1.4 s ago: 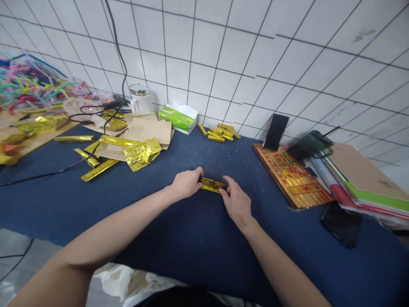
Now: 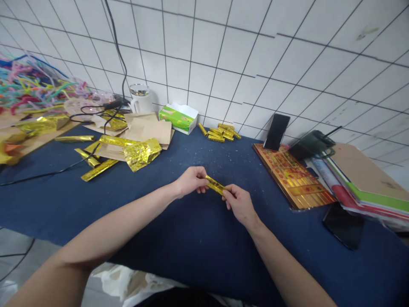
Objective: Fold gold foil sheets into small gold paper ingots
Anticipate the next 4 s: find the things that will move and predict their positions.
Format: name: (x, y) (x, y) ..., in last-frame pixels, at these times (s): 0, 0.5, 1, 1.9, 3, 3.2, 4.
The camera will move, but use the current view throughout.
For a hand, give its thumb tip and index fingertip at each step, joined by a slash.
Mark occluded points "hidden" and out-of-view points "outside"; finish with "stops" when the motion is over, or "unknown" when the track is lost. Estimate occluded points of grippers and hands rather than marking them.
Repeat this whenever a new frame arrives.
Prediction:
left hand: (210, 183)/(207, 181) (211, 182)/(210, 185) (211, 181)/(211, 184) (212, 177)/(209, 183) (218, 180)/(214, 187) (217, 180)/(214, 187) (221, 191)/(217, 191)
right hand: (223, 191)/(221, 195) (221, 191)/(219, 194) (220, 192)/(220, 197) (221, 192)/(220, 197) (219, 194)/(216, 201) (218, 194)/(217, 201) (216, 196)/(214, 205)

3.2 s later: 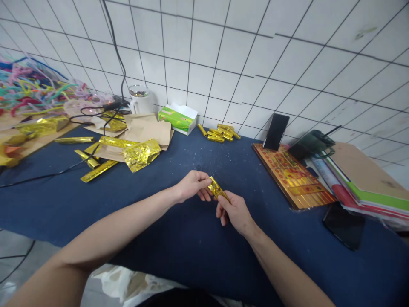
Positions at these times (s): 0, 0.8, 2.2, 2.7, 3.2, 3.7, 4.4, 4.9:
folded gold foil strip: (217, 189) (215, 185) (210, 190) (209, 189) (209, 188) (209, 186) stops
left hand: (217, 180)/(213, 187) (221, 191)/(216, 191) (206, 187)/(206, 185) (204, 184)/(206, 185) (203, 186)/(203, 189) (200, 184)/(205, 183) (201, 182)/(205, 182) (200, 183)/(203, 179)
right hand: (218, 195)/(216, 202) (216, 196)/(214, 205) (215, 194)/(212, 196) (214, 193)/(211, 194) (215, 191)/(211, 192) (216, 190)/(213, 192) (216, 187)/(214, 187) (216, 187)/(213, 182)

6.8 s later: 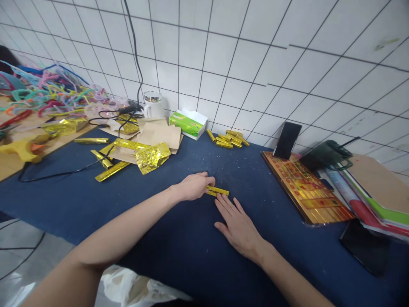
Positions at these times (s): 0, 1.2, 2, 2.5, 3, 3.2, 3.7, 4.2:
folded gold foil strip: (217, 192) (220, 191) (224, 187) (222, 187) (223, 189) (222, 190) (219, 188) (216, 186)
left hand: (207, 190)/(212, 188) (212, 188)/(213, 185) (218, 186)/(218, 184) (215, 179)/(220, 181) (217, 186)/(218, 185) (215, 187)/(219, 184) (213, 185)/(218, 182) (212, 177)/(216, 181)
right hand: (217, 223)/(214, 201) (223, 195)/(224, 194) (228, 190)/(229, 193) (229, 191)/(230, 194) (227, 192)/(228, 195) (226, 192)/(224, 190) (227, 194)/(223, 187) (227, 195)/(224, 192)

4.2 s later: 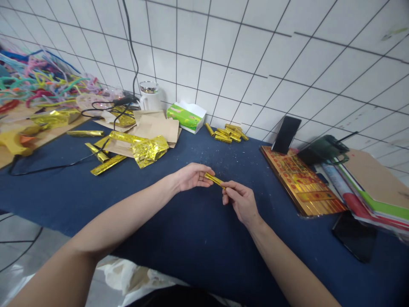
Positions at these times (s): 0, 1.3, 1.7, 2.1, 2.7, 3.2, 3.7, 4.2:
folded gold foil strip: (215, 180) (217, 182) (220, 179) (216, 181) (218, 186) (219, 185) (220, 194) (218, 185)
left hand: (210, 171)/(214, 174) (215, 174)/(210, 182) (221, 178)/(215, 181) (222, 186)/(216, 184) (215, 181)/(210, 191) (213, 182)/(209, 188) (220, 190)/(215, 198) (213, 181)/(208, 189)
right hand: (225, 189)/(222, 186) (223, 186)/(217, 193) (224, 186)/(220, 192) (222, 187)/(219, 195) (225, 190)/(224, 198) (226, 185)/(225, 197) (220, 192)/(220, 202) (223, 190)/(225, 198)

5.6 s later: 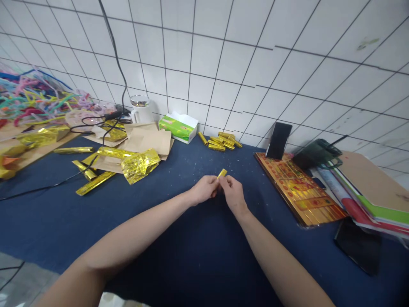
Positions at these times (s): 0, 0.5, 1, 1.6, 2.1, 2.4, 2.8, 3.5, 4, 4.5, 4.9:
folded gold foil strip: (220, 177) (222, 186) (211, 179) (210, 176) (211, 179) (213, 179) (212, 177) (213, 177) (213, 179) (218, 196) (212, 183)
left hand: (222, 179)/(218, 188) (228, 186)/(217, 197) (214, 170)/(205, 175) (222, 180)/(217, 182) (213, 169)/(208, 173) (207, 172)/(210, 172) (213, 173)/(212, 171) (218, 174)/(215, 184) (213, 166)/(208, 177) (221, 176)/(213, 187) (212, 168)/(206, 179)
right hand: (219, 177)/(221, 189) (226, 175)/(228, 193) (214, 184)/(219, 198) (217, 183)/(219, 198) (215, 185)/(220, 199) (216, 185)/(216, 192) (215, 182)/(215, 192) (215, 183)/(213, 193) (217, 183)/(215, 195) (215, 182)/(213, 196) (212, 185)/(212, 198)

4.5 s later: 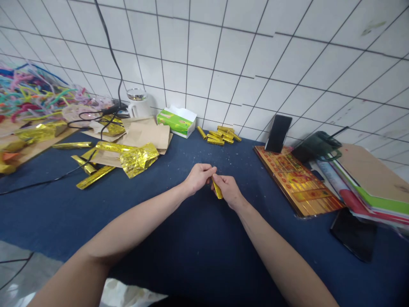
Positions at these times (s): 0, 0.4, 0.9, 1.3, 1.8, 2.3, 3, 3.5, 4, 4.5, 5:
folded gold foil strip: (217, 188) (210, 175) (209, 172) (212, 178) (213, 184) (210, 176) (208, 174) (213, 175) (210, 173) (210, 174) (211, 179)
left hand: (219, 168)/(212, 179) (210, 161)/(204, 172) (209, 158)/(204, 164) (209, 167)/(212, 165) (216, 171)/(211, 175) (211, 165)/(207, 170) (205, 162)/(204, 161) (218, 172)/(211, 178) (214, 163)/(206, 172) (212, 161)/(204, 174) (214, 164)/(205, 177)

